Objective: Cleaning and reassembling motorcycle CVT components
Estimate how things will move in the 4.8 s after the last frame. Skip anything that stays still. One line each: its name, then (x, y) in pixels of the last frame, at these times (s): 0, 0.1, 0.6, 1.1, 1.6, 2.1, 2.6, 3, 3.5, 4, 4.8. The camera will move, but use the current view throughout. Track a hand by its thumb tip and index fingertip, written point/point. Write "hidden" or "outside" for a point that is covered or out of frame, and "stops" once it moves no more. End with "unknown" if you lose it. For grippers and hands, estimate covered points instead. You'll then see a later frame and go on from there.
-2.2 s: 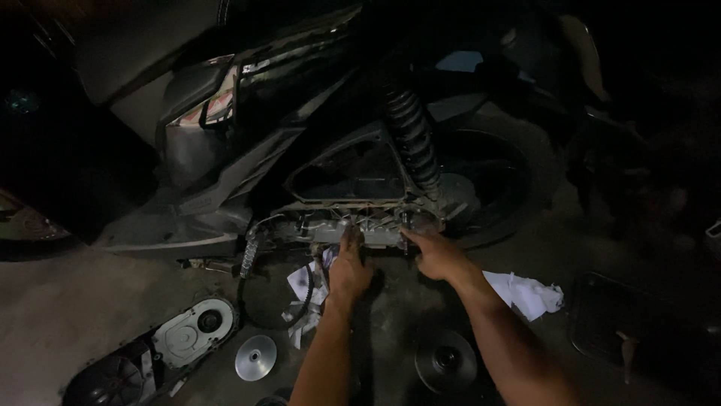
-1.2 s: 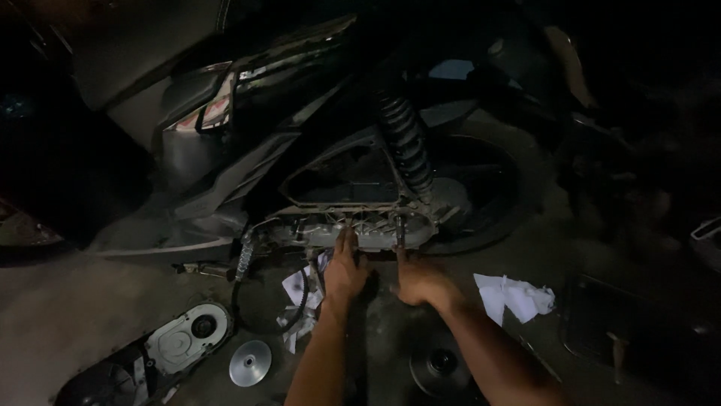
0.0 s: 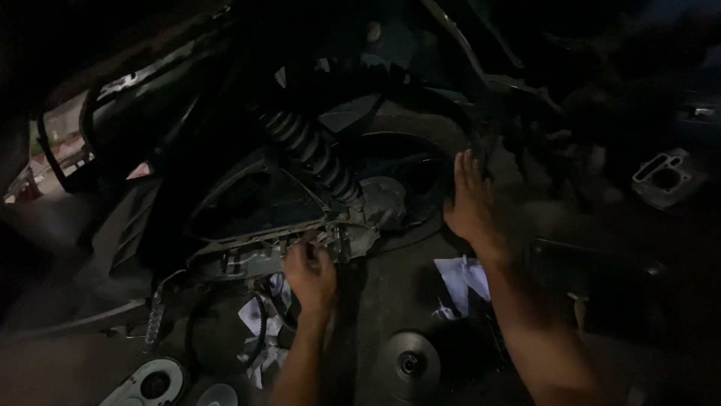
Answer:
left hand: (317, 247)/(315, 235) (311, 255)/(304, 242) (291, 259)/(288, 246) (300, 264)/(291, 251) (301, 263)/(294, 251) (304, 263)/(300, 255) (290, 272)/(288, 262) (291, 287)/(286, 272) (271, 334)/(270, 327) outside outside
right hand: (448, 200)/(460, 152) (450, 199)/(464, 150) (452, 219)/(475, 170) (452, 236)/(455, 225) (436, 199)/(442, 156) (442, 208)/(453, 165) (429, 239)/(443, 211) (409, 285)/(413, 278) (352, 325)/(346, 314) (279, 388)/(263, 374) outside

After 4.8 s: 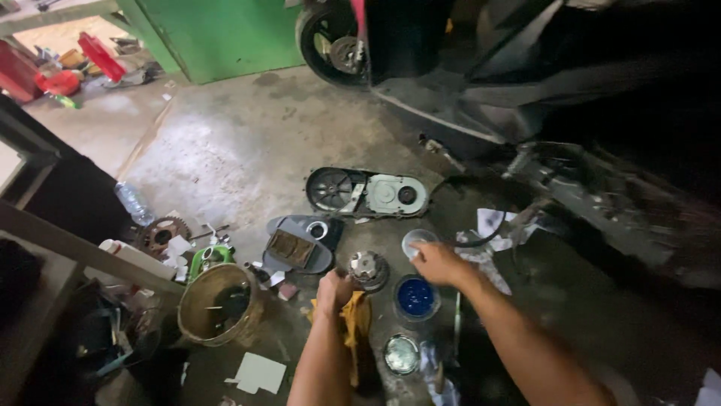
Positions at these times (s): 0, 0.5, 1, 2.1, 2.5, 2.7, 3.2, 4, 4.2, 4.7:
yellow cloth rag: (351, 318) (339, 332) (327, 314) (312, 287) (307, 277) (328, 284) (306, 275) (303, 272) (305, 273) (282, 281)
left hand: (350, 276)/(346, 276) (318, 306)/(318, 313) (319, 316)/(320, 317) (310, 277)/(313, 284) (289, 254)/(287, 243) (303, 272)/(306, 265) (289, 264)/(293, 270) (282, 255)/(293, 268) (279, 265)/(289, 270) (243, 255)/(276, 256)
right hand: (416, 258)/(408, 249) (350, 322)/(346, 302) (328, 275)/(324, 277) (316, 289)/(315, 277) (324, 287)/(321, 275) (301, 284)/(302, 290) (280, 296)/(276, 300) (293, 290)/(297, 290) (286, 298)/(283, 296) (315, 262)/(304, 262)

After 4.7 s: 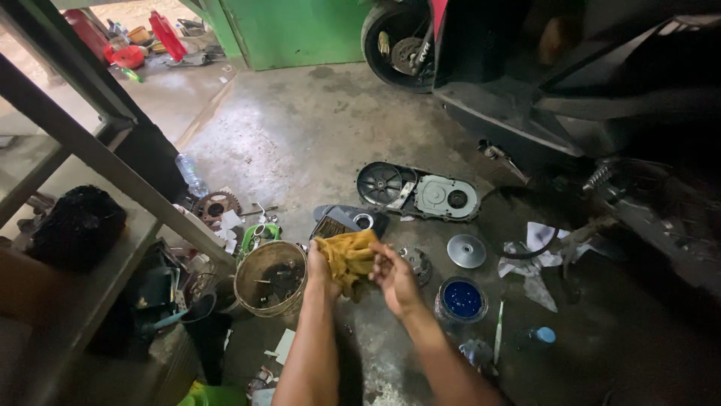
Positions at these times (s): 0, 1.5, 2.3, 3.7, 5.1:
yellow cloth rag: (349, 259) (373, 300) (357, 292) stops
metal variator pulley assembly: (416, 265) (412, 265) (409, 269) (408, 265) (526, 165)
left hand: (314, 229)/(341, 235) (371, 272)/(363, 269) (399, 262)/(383, 262) (400, 258)/(392, 259) (547, 160)/(525, 139)
right hand: (386, 246)/(372, 245) (405, 261)/(408, 252) (414, 260)/(424, 249) (404, 255)/(410, 245) (552, 173)/(584, 141)

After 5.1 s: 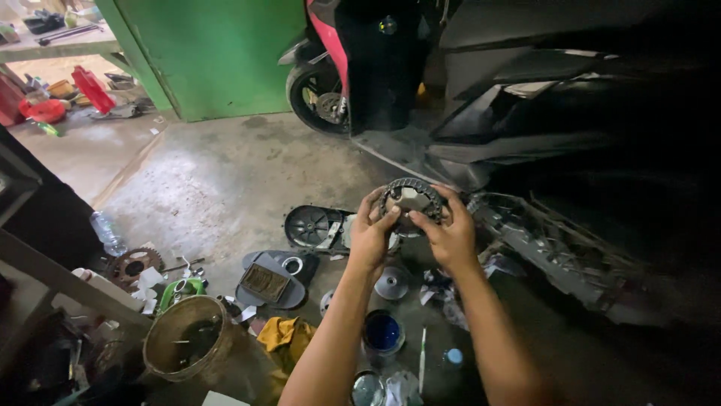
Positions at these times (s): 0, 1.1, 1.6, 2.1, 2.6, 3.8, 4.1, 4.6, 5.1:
metal variator pulley assembly: (410, 205) (475, 240) (476, 261) (465, 283) (490, 263) (484, 271) (482, 268) (477, 269) (477, 271)
left hand: (397, 207)/(384, 189) (464, 212)/(475, 226) (475, 236)/(482, 249) (454, 268)/(467, 272) (485, 244)/(485, 251) (483, 266)/(483, 266) (477, 260)/(472, 265) (469, 253)/(469, 254) (464, 252)/(479, 259)
right hand: (409, 217)/(431, 188) (466, 247)/(480, 234) (489, 271)/(495, 258) (472, 291)/(477, 279) (499, 271)/(504, 263) (505, 276)/(487, 291) (486, 283)/(495, 270) (488, 274)/(494, 272) (491, 265)/(488, 298)

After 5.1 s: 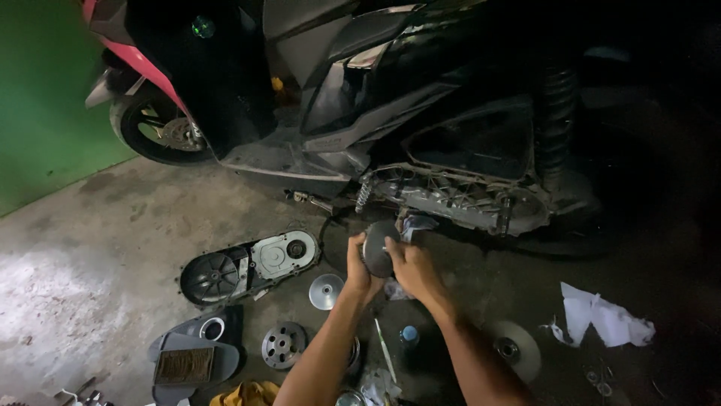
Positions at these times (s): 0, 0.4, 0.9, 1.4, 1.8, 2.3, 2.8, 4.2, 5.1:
left hand: (361, 237)/(377, 237) (359, 232)/(373, 232) (363, 228)/(375, 233) (365, 230)/(377, 240) (361, 230)/(366, 239) (371, 235)/(377, 237) (374, 235)/(379, 238) (375, 230)/(380, 232) (364, 229)/(369, 234)
right hand: (388, 238)/(398, 269) (383, 254)/(388, 242) (386, 253)/(388, 243) (386, 250)/(392, 248) (387, 252)/(389, 251) (390, 249)/(391, 248) (394, 244)/(391, 250) (395, 249)/(393, 262) (388, 252)/(389, 249)

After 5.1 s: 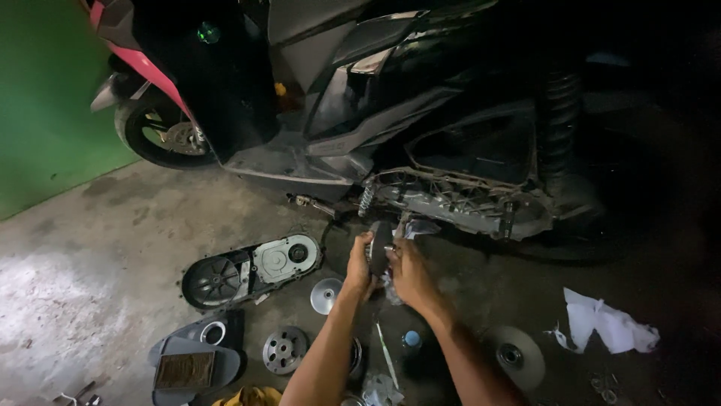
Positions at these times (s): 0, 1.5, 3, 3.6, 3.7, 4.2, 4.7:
metal variator pulley assembly: (381, 248) (381, 256) (412, 263) (406, 247) (406, 246) (403, 234) (398, 226)
left hand: (368, 230)/(372, 235) (360, 230)/(384, 238) (380, 237)/(384, 246) (387, 246)/(390, 237) (387, 246)/(391, 237) (388, 231)/(387, 225) (396, 236)/(389, 227)
right hand: (391, 253)/(392, 249) (427, 225)/(419, 228) (413, 282)/(429, 268) (440, 228)/(425, 248) (433, 225)/(426, 241) (432, 226)/(423, 230) (433, 210)/(417, 227)

